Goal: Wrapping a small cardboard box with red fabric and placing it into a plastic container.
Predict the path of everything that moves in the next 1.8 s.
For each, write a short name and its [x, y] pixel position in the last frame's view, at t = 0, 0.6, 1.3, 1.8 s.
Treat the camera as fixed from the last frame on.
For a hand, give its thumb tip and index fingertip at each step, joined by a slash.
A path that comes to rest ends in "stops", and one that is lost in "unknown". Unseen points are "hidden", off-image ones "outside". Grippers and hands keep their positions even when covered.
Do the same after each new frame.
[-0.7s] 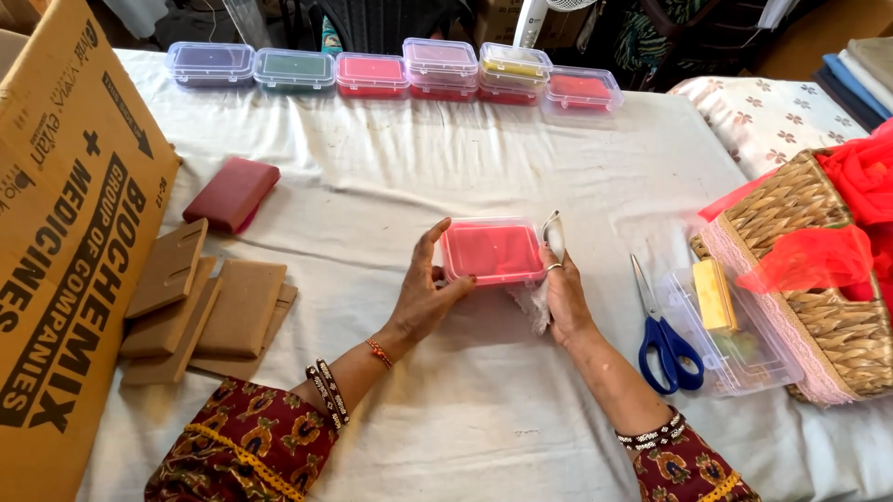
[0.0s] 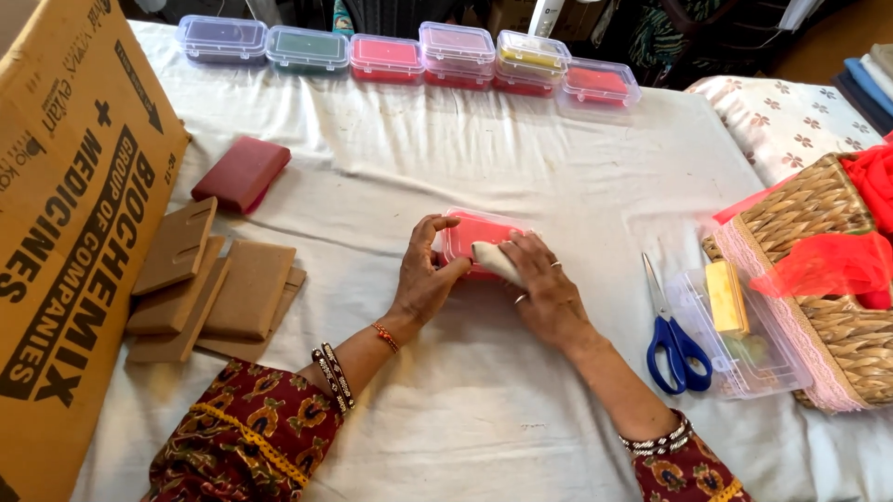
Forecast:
small white cloth: [495, 261] [513, 253] stops
left hand: [464, 264]/[456, 222] [459, 254]/[457, 222] [477, 257]/[473, 224] [474, 248]/[459, 206]
right hand: [499, 285]/[505, 242] [515, 266]/[515, 239] [503, 280]/[515, 234] [516, 268]/[518, 234]

